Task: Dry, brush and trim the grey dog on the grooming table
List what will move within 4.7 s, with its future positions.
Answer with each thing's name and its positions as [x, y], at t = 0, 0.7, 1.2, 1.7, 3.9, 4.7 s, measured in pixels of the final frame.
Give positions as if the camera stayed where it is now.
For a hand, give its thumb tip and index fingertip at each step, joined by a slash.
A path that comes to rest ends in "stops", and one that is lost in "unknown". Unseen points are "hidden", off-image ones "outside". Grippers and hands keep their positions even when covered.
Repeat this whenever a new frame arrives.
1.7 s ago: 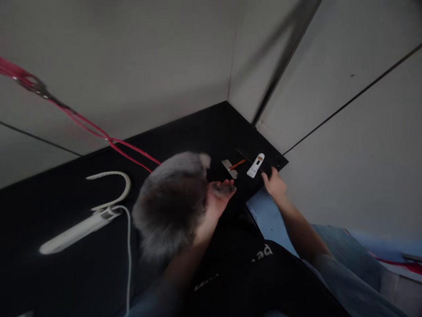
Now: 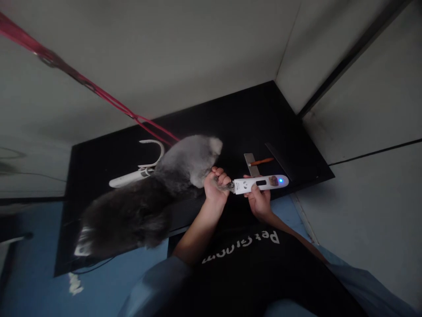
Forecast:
white clipper with picture and blue indicator: [261, 183] [259, 196] [260, 188] [249, 180] [253, 200] hidden
grey dog: [157, 189] [155, 189] [155, 189] [164, 185] [166, 185] [168, 187]
right hand: [253, 184]/[257, 178] [251, 196]/[256, 187] [253, 189]/[257, 180] [251, 177]/[248, 174] [250, 195]/[257, 188] unknown

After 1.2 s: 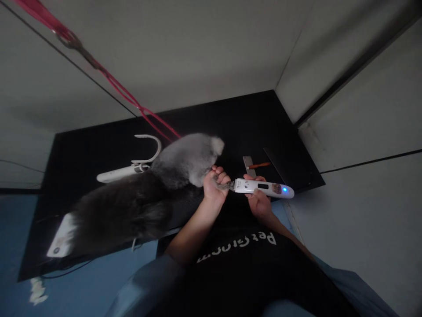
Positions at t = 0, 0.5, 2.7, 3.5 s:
white clipper with picture and blue indicator: [264, 188] [251, 181] [258, 199] hidden
grey dog: [153, 185] [163, 181] [165, 182] [167, 184]
right hand: [253, 191]/[256, 183] [250, 180]/[247, 177] [250, 196]/[256, 190] unknown

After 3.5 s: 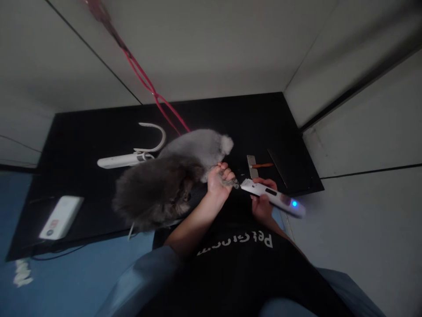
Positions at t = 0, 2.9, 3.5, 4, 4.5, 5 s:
white clipper with picture and blue indicator: hidden [237, 174] [251, 182] [281, 204] [271, 222] [271, 207]
grey dog: [173, 174] [166, 159] [165, 163] [164, 166] [153, 175] [154, 172]
left hand: [224, 165]/[218, 166] [190, 188]/[187, 178] unknown

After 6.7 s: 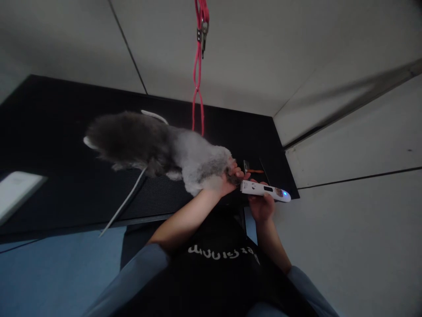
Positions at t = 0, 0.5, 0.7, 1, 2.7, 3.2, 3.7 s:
white clipper with picture and blue indicator: [266, 191] [266, 199] [263, 200] [261, 205] [254, 216] [258, 217] [256, 219]
right hand: [263, 192]/[262, 184] [251, 198]/[263, 190] [248, 199]/[260, 190] [246, 205]/[255, 196] [242, 209]/[253, 203] [243, 216]/[250, 206] [239, 217]/[257, 208]

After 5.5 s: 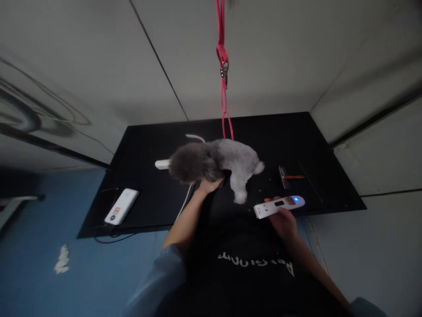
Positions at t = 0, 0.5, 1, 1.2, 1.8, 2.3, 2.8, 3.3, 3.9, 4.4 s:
white clipper with picture and blue indicator: [279, 206] [245, 205] [243, 195] [243, 194] [259, 179] [256, 178] [255, 177] [258, 181] [258, 181] [256, 184]
grey dog: [218, 162] [219, 157] [222, 152] [220, 153] [220, 153] [220, 149] [218, 150] [216, 147] stops
left hand: [224, 177]/[221, 179] [232, 177]/[229, 182] [241, 185]/[240, 190] [237, 172]/[233, 179] [237, 176]/[230, 185] [237, 177]/[230, 185] [234, 177]/[231, 183] [232, 173]/[230, 182] [233, 173]/[235, 180] [232, 174]/[233, 179]
right hand: [278, 207]/[275, 200] [244, 199]/[237, 195] [238, 195]/[238, 190] [235, 195]/[236, 192] [253, 178]/[253, 179] [247, 176]/[247, 178] [247, 176]/[250, 176] [253, 180]/[257, 178] [251, 178]/[255, 178] [247, 182]/[254, 180]

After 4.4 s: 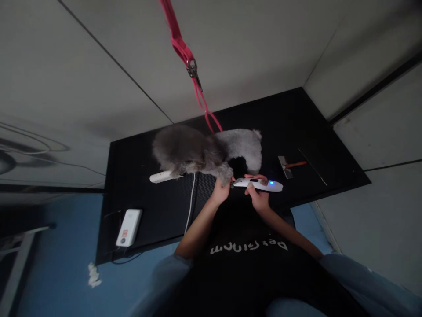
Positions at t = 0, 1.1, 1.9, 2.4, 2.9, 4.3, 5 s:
white clipper with picture and blue indicator: [258, 184] [255, 180] [256, 183] [256, 179] [261, 174] [252, 175] [249, 175]
right hand: [248, 184]/[255, 180] [252, 178]/[252, 178] [250, 182]/[254, 179] [248, 178]/[252, 176] [254, 177]/[257, 172] [246, 180]/[250, 169] [246, 176]/[250, 168]

